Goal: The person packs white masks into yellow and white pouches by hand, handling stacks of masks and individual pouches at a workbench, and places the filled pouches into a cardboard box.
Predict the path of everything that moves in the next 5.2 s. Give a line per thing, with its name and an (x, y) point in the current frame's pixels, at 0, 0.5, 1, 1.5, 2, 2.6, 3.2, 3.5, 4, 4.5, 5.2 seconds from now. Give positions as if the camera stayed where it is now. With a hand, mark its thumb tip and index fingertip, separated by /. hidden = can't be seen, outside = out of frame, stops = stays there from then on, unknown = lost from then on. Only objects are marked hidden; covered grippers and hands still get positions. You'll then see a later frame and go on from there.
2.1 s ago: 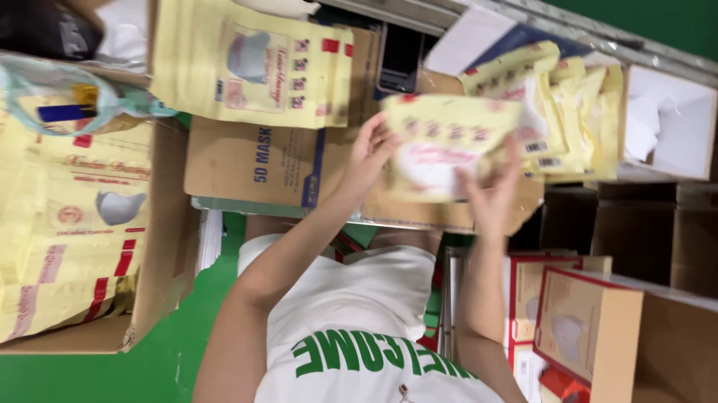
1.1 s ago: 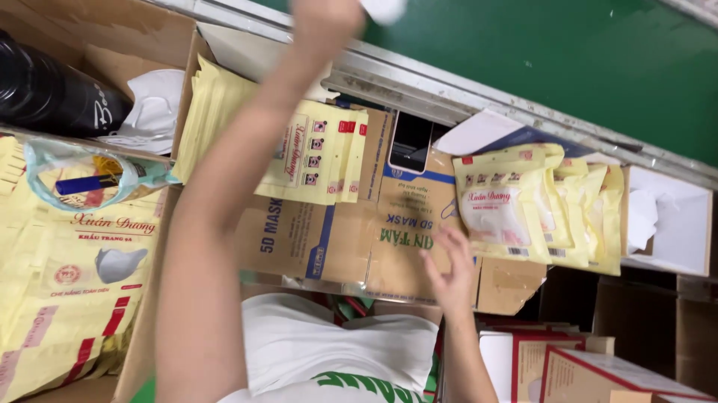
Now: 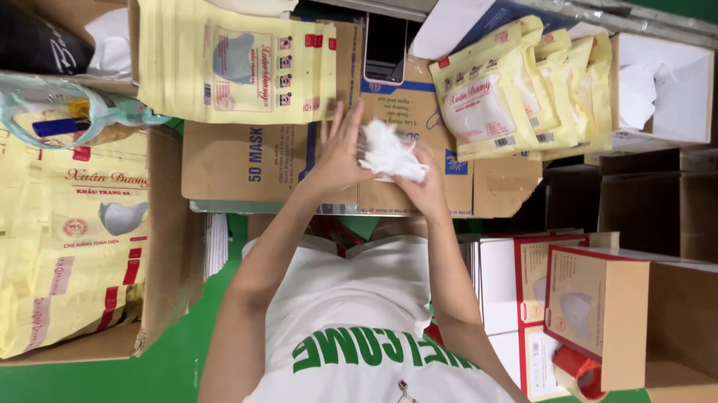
yellow and white mask pouch: (480, 106) (480, 106) (480, 106) (480, 106) (480, 106) (480, 106) (480, 106) (480, 106) (480, 106) (480, 106) (479, 70)
yellow and white mask pouch: (249, 67) (249, 67) (240, 60) (297, 66) (369, 92) (348, 148) (351, 178) (364, 174) (363, 188) (402, 155) (457, 70)
stack of white masks: (390, 153) (387, 130) (389, 149) (407, 145) (397, 160) (416, 184) hidden hidden hidden hidden hidden
left hand: (384, 178)/(365, 104) (377, 159)/(362, 119) (309, 99)/(300, 86) (329, 111)/(327, 96) (369, 146)/(367, 132) (379, 178)/(379, 152) (385, 166)/(371, 160) (380, 150)/(370, 155) (386, 167)/(381, 161) (378, 163)/(380, 154) (479, 97)/(429, 50)
right hand: (383, 175)/(400, 137) (380, 165)/(419, 124) (400, 170)/(412, 155) (409, 160)/(420, 148) (411, 165)/(426, 145) (415, 190)/(424, 163) (402, 190)/(392, 179) (403, 192)/(410, 164) (396, 193)/(394, 188) (443, 161)/(453, 143) (473, 147)/(480, 137)

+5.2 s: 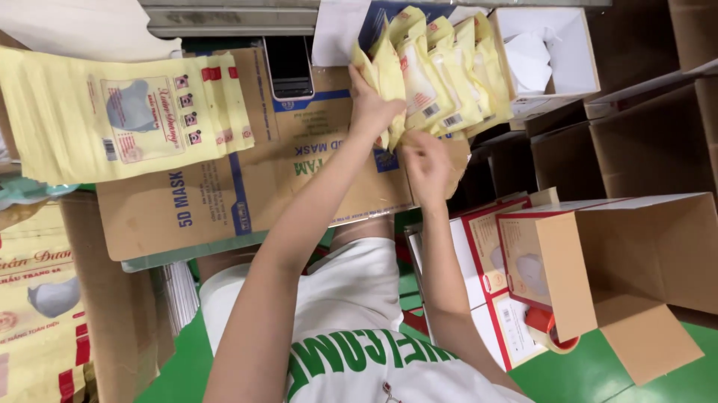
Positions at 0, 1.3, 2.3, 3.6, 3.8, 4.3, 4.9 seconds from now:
bunch of filled yellow pouches: (435, 76) (423, 167) (457, 186) (583, 242) (596, 249) (620, 265) (620, 265)
bunch of filled yellow pouches: hidden (584, 229) (547, 235) hidden hidden hidden hidden
left hand: (403, 100)/(345, 65) (366, 202)/(360, 174) (410, 228)/(402, 199) (400, 233)/(396, 198) (397, 236)/(393, 205) (403, 232)/(401, 202) (426, 308)/(445, 295)
right hand: (408, 149)/(412, 139) (602, 248)/(611, 250) (513, 237)/(508, 237) (583, 242)/(596, 234) (601, 245)/(607, 236) (551, 269)/(587, 257) (389, 196)/(395, 177)

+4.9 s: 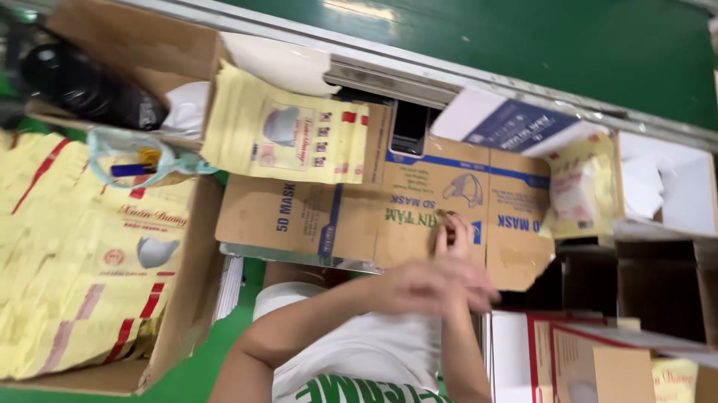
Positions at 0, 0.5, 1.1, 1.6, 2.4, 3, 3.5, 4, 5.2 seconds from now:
stack of white masks: hidden hidden hidden outside outside outside outside outside (410, 223)
left hand: (452, 311)/(473, 306) outside outside (394, 233)/(400, 212) (391, 231)/(397, 214) (386, 232)/(392, 215) (362, 143)/(364, 122) outside (405, 254)/(389, 186)
right hand: (442, 232)/(453, 218) (441, 232)/(443, 227) (441, 230)/(442, 227) (439, 229)/(440, 224) (440, 229)/(440, 227) (435, 227)/(436, 225) (434, 224)/(435, 221) (434, 223)/(436, 219) (397, 255)/(442, 211)

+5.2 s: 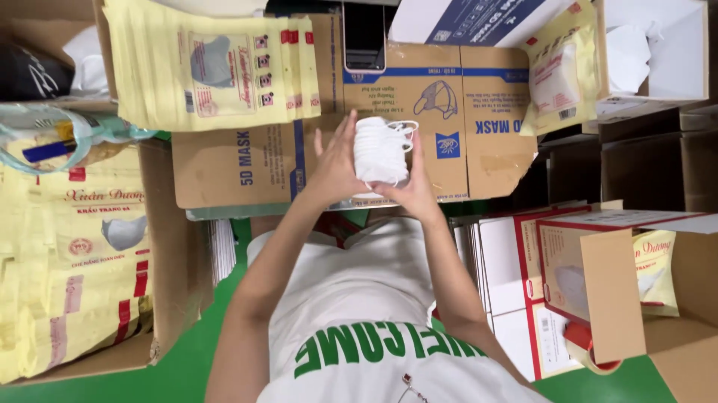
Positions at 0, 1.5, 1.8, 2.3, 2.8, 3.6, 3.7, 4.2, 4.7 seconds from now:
stack of white masks: (381, 151) (394, 137) (379, 135) (414, 185) hidden hidden hidden hidden hidden
yellow and white mask pouch: (224, 73) (213, 60) (358, 73) (368, 161) (356, 190) (363, 183) (379, 185) (541, 78) (534, 76)
left hand: (384, 185)/(352, 113) (268, 79)/(263, 72) (354, 139)/(351, 125) (377, 176)/(376, 142) (383, 184)/(366, 175) (383, 165)/(374, 155) (384, 160)/(381, 152) (379, 157)/(369, 121) (377, 160)/(370, 135)
right hand: (374, 188)/(416, 130) (404, 157)/(411, 142) (399, 149)/(413, 126) (421, 181)/(431, 161) (396, 201)/(395, 178) (401, 180)/(403, 176) (411, 177)/(415, 167) (557, 86)/(575, 49) (402, 154)/(407, 137)

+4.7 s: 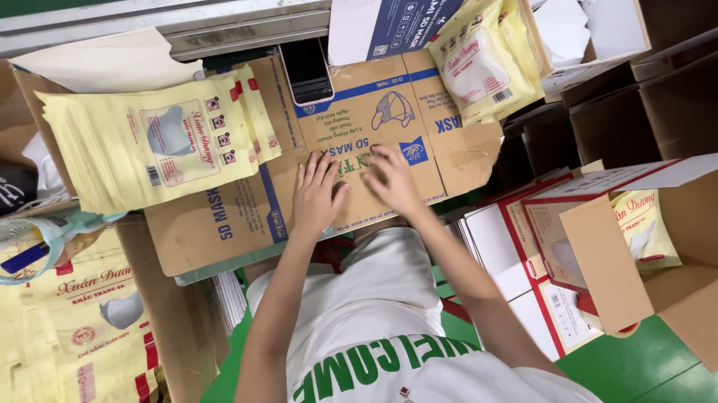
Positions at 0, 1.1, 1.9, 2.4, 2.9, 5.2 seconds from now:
left hand: (346, 186)/(335, 163) (343, 189)/(334, 167) (343, 191)/(334, 168) (343, 191)/(334, 169) (344, 192)/(334, 169) (331, 60)/(337, 25)
right hand: (368, 175)/(368, 158) (369, 179)/(368, 173) (369, 180)/(367, 174) (369, 180)/(367, 174) (369, 181)/(367, 175) (361, 152)/(387, 105)

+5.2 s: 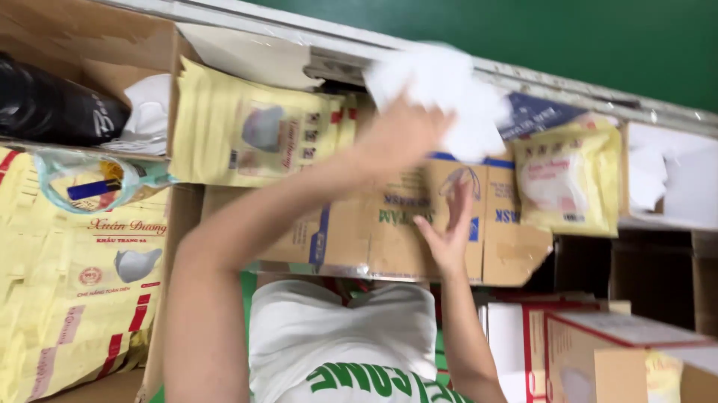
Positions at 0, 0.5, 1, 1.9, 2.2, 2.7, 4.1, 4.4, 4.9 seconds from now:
stack of white masks: (443, 98) (492, 210) (494, 216) (420, 227) (414, 214) (403, 214) (425, 224) (426, 223) (463, 257)
yellow and white mask pouch: (273, 134) (273, 134) (273, 134) (273, 134) (273, 134) (273, 134) (390, 176) (407, 176) (431, 209)
right hand: (418, 218)/(458, 187) (473, 224)/(491, 214) (475, 225)/(505, 214) (411, 255)/(456, 206) (394, 255)/(448, 204) (394, 244)/(437, 204) (434, 239)/(448, 226) (439, 246)/(460, 228) (462, 259)/(481, 246)

